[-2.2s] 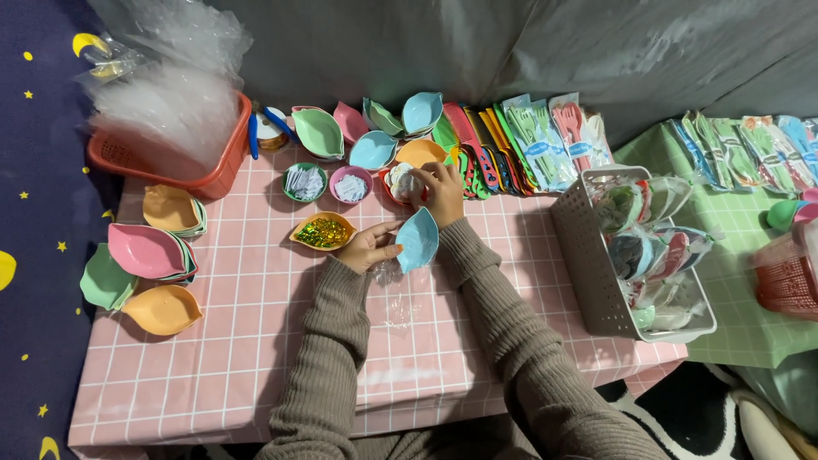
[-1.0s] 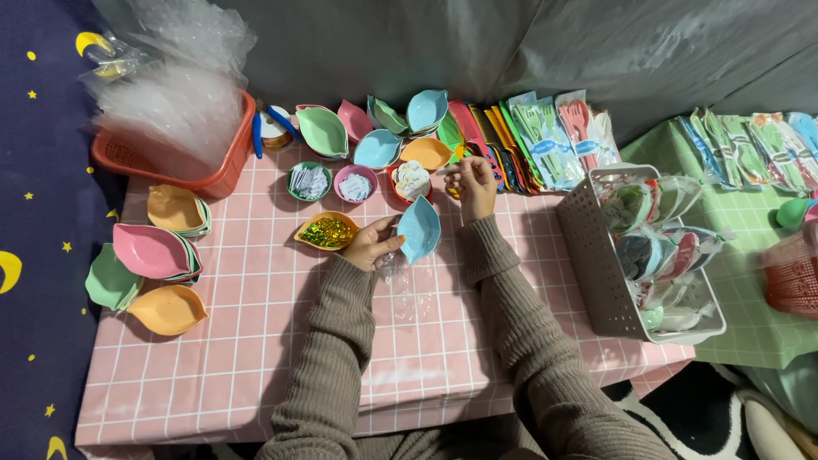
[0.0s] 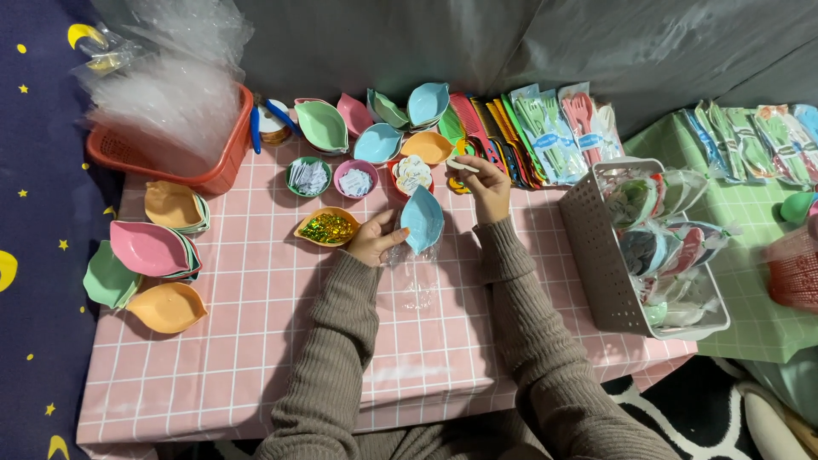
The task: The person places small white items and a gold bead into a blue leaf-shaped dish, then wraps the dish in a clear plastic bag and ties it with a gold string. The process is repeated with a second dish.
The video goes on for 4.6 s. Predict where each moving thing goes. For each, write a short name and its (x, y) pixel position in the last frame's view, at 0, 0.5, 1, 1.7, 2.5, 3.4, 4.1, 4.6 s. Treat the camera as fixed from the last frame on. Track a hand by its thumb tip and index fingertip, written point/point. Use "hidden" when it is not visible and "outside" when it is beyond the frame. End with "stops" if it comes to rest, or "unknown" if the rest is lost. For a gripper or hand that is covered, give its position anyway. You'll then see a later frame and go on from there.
blue leaf-shaped dish: (422, 218) (421, 220) (418, 215) (415, 211) (419, 213) (424, 230) (421, 238) (424, 240)
clear plastic bag: (415, 272) (416, 267) (416, 260) (416, 255) (423, 251) (422, 257) stops
white heart-shaped tag: (461, 166) (428, 191) (417, 202) (412, 213) (423, 219) (426, 236) (421, 243) (424, 245)
left hand: (412, 227)/(410, 204) (411, 229)/(406, 206) (411, 224)/(397, 198) (405, 222)/(392, 199) (411, 224)/(409, 204) stops
right hand: (458, 171)/(455, 156) (433, 184)/(434, 171) (428, 193)/(426, 185) (425, 203)/(426, 192) (434, 206)/(429, 190) (443, 223)/(423, 200) (434, 225)/(425, 208) (433, 216)/(421, 200)

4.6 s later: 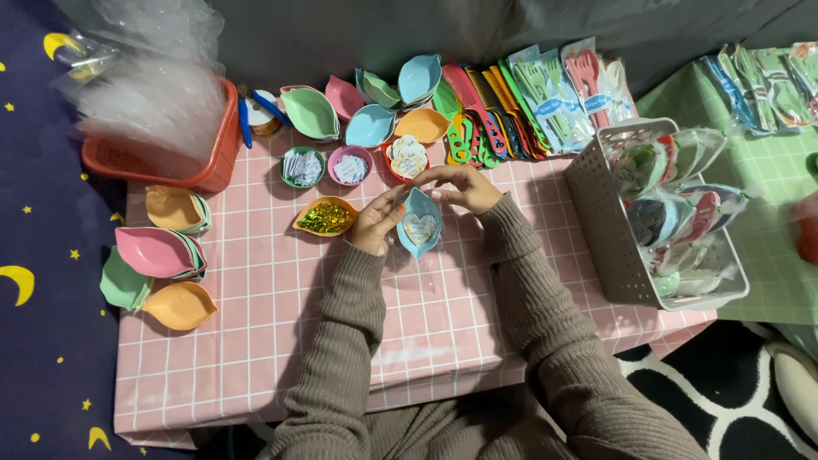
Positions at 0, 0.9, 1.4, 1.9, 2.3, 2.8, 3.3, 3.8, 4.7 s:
blue leaf-shaped dish: (419, 222) (430, 235) (433, 245) (426, 256) (429, 250) (425, 243) (423, 234) stops
white heart-shaped tag: (419, 227) (433, 240) (434, 247) (426, 260) (428, 254) (424, 245) (422, 236) stops
left hand: (404, 208)/(403, 185) (414, 208)/(410, 209) (422, 211)/(416, 211) (420, 208)/(413, 207) (418, 205)/(403, 187) (423, 209)/(419, 204) (412, 202)/(408, 195) (414, 201)/(411, 194) (407, 205)/(411, 197)
right hand: (425, 198)/(413, 182) (440, 198)/(441, 199) (434, 209)/(433, 200) (425, 226)/(426, 210) (430, 217)/(435, 210) (441, 192)/(449, 173) (431, 189)/(425, 197) (422, 198)/(419, 201) (434, 193)/(426, 197)

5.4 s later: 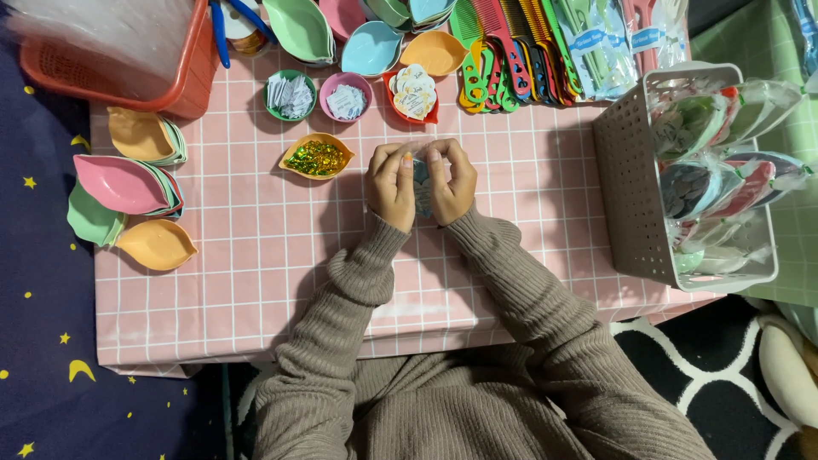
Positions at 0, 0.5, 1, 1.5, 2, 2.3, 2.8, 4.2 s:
blue leaf-shaped dish: (421, 187) (423, 188) (423, 197) (418, 198) (413, 196) (415, 194) (421, 192) (430, 214)
clear plastic bag: (421, 183) (423, 184) (423, 196) (418, 197) (413, 195) (413, 194) (420, 192) (425, 212)
left hand: (404, 156)/(416, 144) (410, 158)/(422, 142) (414, 159)/(418, 140) (415, 161)/(420, 145) (417, 154)/(416, 146) (415, 155)/(410, 153) (416, 155)/(419, 150) (433, 172)/(434, 181)
right hand: (434, 146)/(423, 155) (434, 143)/(419, 155) (427, 150)/(416, 154) (428, 152)/(421, 157) (423, 153)/(408, 152) (422, 154)/(409, 153) (425, 150)/(411, 148) (434, 181)/(418, 174)

